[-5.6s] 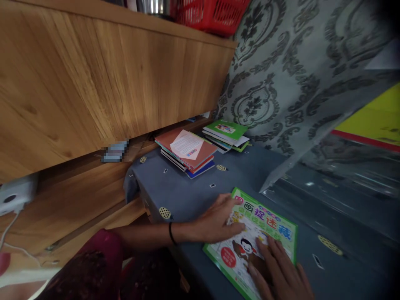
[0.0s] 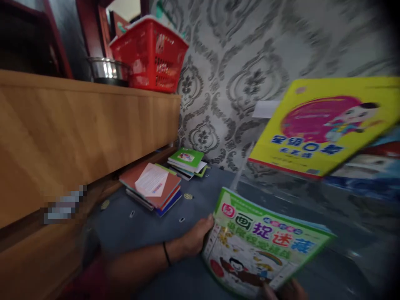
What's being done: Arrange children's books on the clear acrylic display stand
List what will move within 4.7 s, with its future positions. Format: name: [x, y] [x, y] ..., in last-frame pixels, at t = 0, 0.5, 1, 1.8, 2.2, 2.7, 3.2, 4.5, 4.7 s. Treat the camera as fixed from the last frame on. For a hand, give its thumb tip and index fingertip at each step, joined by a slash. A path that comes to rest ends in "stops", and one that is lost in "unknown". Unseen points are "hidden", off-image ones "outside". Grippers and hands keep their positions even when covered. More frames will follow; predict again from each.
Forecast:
green picture puzzle book: [258, 250] [250, 244] [254, 247] [281, 243] outside [376, 133] [315, 148] [307, 160] [307, 161]
left hand: [214, 214]/[234, 226] [212, 212]/[224, 229] [211, 214]/[222, 231] [238, 214]/[225, 209] [312, 114]/[286, 130] [304, 124]/[285, 136] [267, 138]/[264, 145] [257, 154]/[256, 154] [256, 153]/[255, 153]

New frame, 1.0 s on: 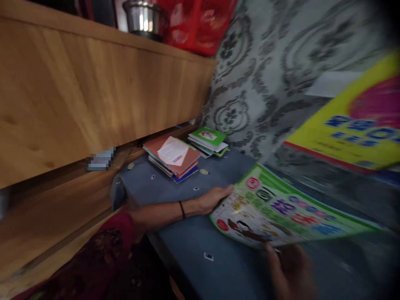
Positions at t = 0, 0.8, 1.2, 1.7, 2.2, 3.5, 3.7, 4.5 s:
green picture puzzle book: [272, 214] [337, 217] hidden outside outside [379, 143] [378, 144] [374, 144]
left hand: [231, 185]/[237, 201] [270, 183]/[251, 180] outside/[368, 97] [393, 93]/[351, 111] [320, 114]/[311, 124] [298, 133]/[296, 134] [296, 133]/[295, 133] [294, 137]/[293, 136]
right hand: [261, 240]/[273, 234] [309, 237]/[300, 230] outside outside [395, 168]/[395, 164] [366, 165]/[384, 169] [363, 164]/[384, 169] [368, 169]/[374, 174]

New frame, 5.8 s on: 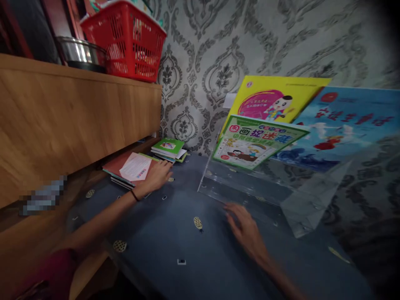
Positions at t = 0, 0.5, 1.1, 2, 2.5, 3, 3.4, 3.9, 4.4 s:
brown book with white panel: [133, 167] [133, 167] [135, 168] [167, 206] [191, 230] stops
left hand: [171, 172]/[172, 170] [146, 185]/[144, 169] [142, 189]/[146, 174] [187, 247]/[186, 220] [185, 230]/[187, 219] [175, 210]/[177, 202] [170, 203]/[177, 197] [166, 200]/[168, 184] [165, 203]/[171, 188]
right hand: [226, 213]/[220, 208] [210, 222]/[204, 221] [209, 223]/[204, 223] [189, 213]/[188, 214] [213, 234]/[212, 229] [218, 235]/[219, 229] [225, 232]/[222, 224] [169, 206]/[163, 198] [169, 206]/[166, 197]

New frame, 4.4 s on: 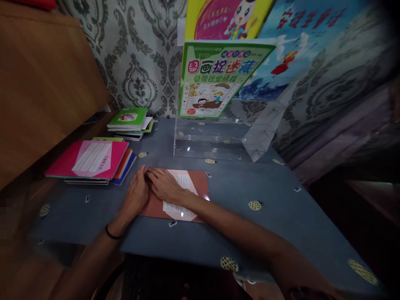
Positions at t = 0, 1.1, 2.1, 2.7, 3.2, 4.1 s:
left hand: [144, 182]/[146, 165] [156, 184]/[164, 176] [163, 183]/[171, 174] [194, 190]/[200, 181] [205, 196]/[209, 187] [208, 228]/[215, 218]
right hand: [149, 184]/[144, 176] [171, 190]/[165, 178] [207, 179]/[199, 176] [210, 175]/[203, 174] stops

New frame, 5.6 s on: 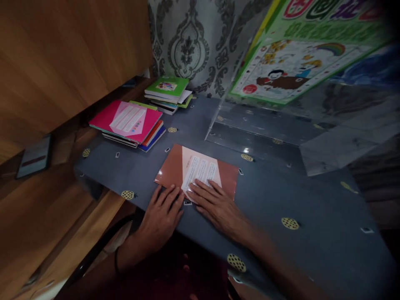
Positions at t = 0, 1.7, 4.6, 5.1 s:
left hand: [180, 209]/[186, 194] [159, 190]/[167, 183] unknown
right hand: [196, 205]/[183, 193] [160, 189]/[154, 176] [172, 167]/[169, 157] [171, 166]/[169, 156]

